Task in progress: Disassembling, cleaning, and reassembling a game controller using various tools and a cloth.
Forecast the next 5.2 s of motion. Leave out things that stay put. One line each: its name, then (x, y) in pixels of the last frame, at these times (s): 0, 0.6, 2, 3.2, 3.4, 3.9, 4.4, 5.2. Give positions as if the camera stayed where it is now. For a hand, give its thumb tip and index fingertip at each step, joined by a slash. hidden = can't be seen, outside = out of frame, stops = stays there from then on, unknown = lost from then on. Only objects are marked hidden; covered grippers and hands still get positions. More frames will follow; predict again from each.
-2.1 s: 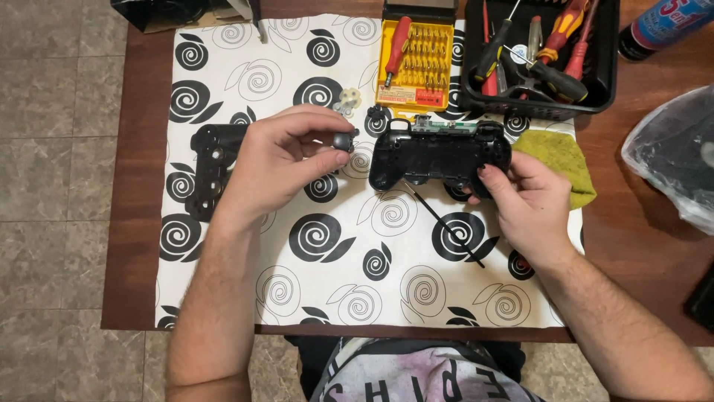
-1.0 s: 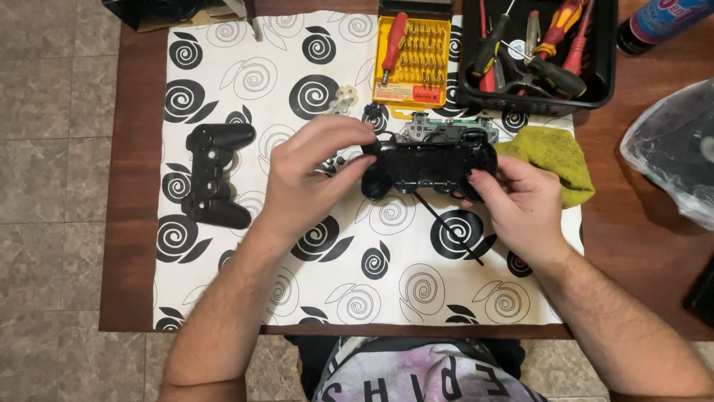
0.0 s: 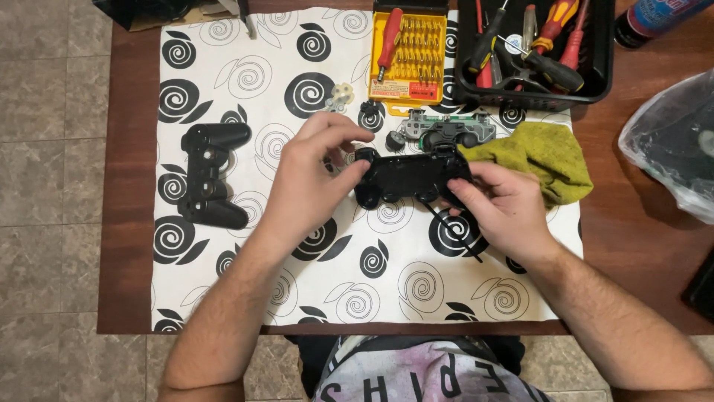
small black trigger button: (365, 154) (366, 155) (375, 149) stops
left hand: (363, 165)/(370, 140) (362, 164)/(372, 143) (367, 152)/(375, 146) (373, 155)/(361, 125) (356, 133)/(365, 125) (363, 135)/(379, 126) (360, 136)/(371, 127) (368, 159)/(372, 135)
right hand: (449, 182)/(446, 178) (451, 181)/(447, 173) (456, 176)/(452, 167) stops

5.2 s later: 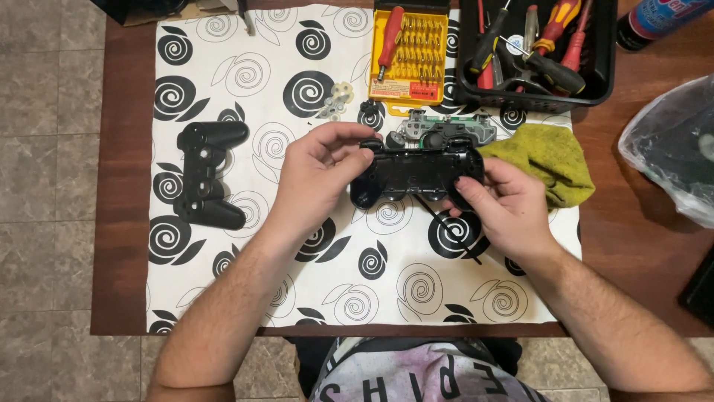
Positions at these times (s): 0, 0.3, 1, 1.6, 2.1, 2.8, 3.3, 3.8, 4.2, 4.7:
small black trigger button: (371, 145) (372, 145) (373, 144) (377, 141) (377, 142) (375, 144) (367, 160) (387, 175) (385, 174) (346, 152)
left hand: (368, 160)/(373, 136) (369, 157)/(370, 133) (370, 154)/(369, 133) (361, 153)/(373, 124) (361, 153)/(373, 128) (363, 144)/(376, 140) (358, 164)/(360, 158) (387, 193)/(368, 150) (383, 193)/(371, 156) (344, 167)/(340, 134)

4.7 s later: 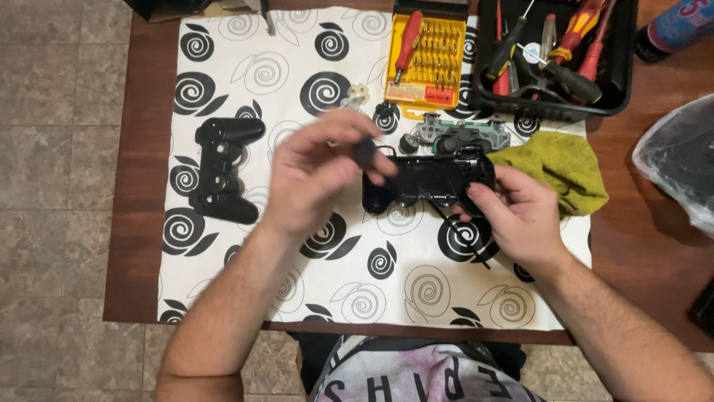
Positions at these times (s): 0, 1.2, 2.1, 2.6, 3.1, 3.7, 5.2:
black controller back shell: (428, 179) (313, 217) (304, 231) (302, 231) (292, 229) stops
small black trigger button: (364, 152) (262, 195) (253, 213) (330, 210) (428, 206) (425, 185) (416, 164)
yellow-green cleaning cloth: (556, 169) (556, 169) (556, 169) (556, 169) (556, 169) (546, 170) (621, 208)
left hand: (361, 166)/(359, 134) (283, 214)/(279, 177) (273, 221)/(271, 200) (306, 214)/(309, 191) (431, 215)/(449, 202) (435, 193)/(444, 179) (422, 178)/(411, 148)
right hand: (471, 186)/(469, 174) (451, 209)/(443, 179) (435, 222)/(430, 197) (433, 229)/(438, 206) (445, 216)/(441, 195) (461, 203)/(451, 183) (507, 209)/(500, 162)

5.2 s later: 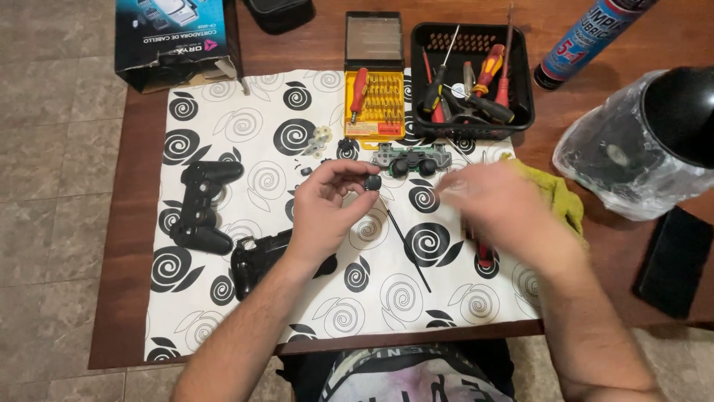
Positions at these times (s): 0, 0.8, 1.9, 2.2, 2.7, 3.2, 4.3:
small black trigger button: (373, 182) (371, 181) (385, 195) (383, 191) (397, 204) (397, 204) (393, 200)
thin black paintbrush: (406, 246) (464, 211) (475, 209) (519, 190) (506, 212) (499, 209) (495, 218)
left hand: (379, 193)/(367, 170) (374, 193)/(364, 164) (383, 203)/(383, 175) (382, 202)/(377, 171) (391, 217)/(388, 188) (393, 218)/(388, 181) (388, 208)/(390, 188)
right hand: (459, 215)/(445, 176) (424, 222)/(434, 211) (445, 202)/(442, 205) (491, 192)/(491, 185) (478, 211)/(466, 207) (473, 205)/(461, 204) (469, 214)/(455, 213)

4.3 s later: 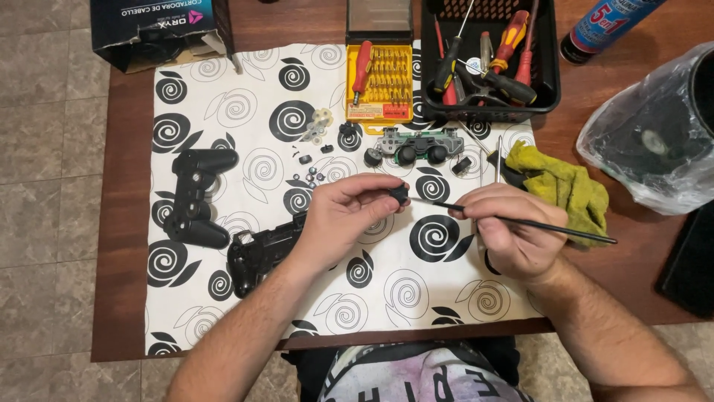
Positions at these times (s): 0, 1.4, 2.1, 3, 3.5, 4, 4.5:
small black trigger button: (398, 194) (402, 209) (402, 209) (405, 203) stops
thin black paintbrush: (513, 220) (540, 206) (532, 206) (508, 225) (515, 218) (504, 224) (504, 223)
left hand: (393, 204)/(396, 181) (405, 215)/(411, 195) (403, 217)/(408, 204) (407, 217)/(404, 184) (402, 211)/(400, 188) stops
right hand: (483, 214)/(467, 212) (503, 201)/(492, 196) (498, 201)/(478, 198) (471, 211)/(453, 217) (482, 208)/(463, 208) (467, 212)/(451, 216) (469, 211)/(451, 215)

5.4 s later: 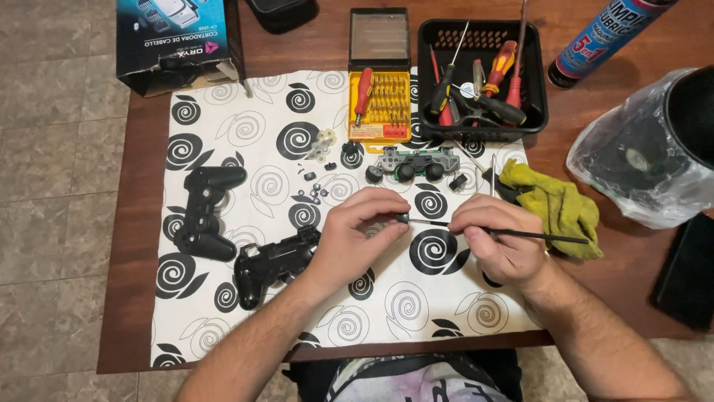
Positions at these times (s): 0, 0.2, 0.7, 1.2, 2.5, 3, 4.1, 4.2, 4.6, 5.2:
small black trigger button: (402, 218) (402, 218) (404, 218) (407, 223) (404, 211) (401, 209) (400, 208) (396, 203) (398, 206) (399, 208)
thin black paintbrush: (496, 230) (498, 230) (498, 231) (502, 233) (496, 237) (489, 234) (499, 231) (507, 237) (488, 250) (488, 250)
left hand: (406, 226)/(408, 205) (407, 227)/(409, 205) (409, 229)/(410, 207) (412, 236)/(411, 213) (402, 221)/(401, 194) (399, 220)/(397, 194) (397, 216)/(398, 192) (393, 212)/(397, 190) (390, 211)/(397, 197) (396, 215)/(400, 200)
right hand: (468, 223)/(451, 229) (469, 219)/(451, 223) (460, 221)/(448, 223) (441, 222)/(428, 217) (430, 217)/(420, 216) (424, 216)/(414, 218) (432, 213)/(426, 212) (438, 211)/(429, 208) (434, 227)/(426, 224) (435, 222)/(426, 224)

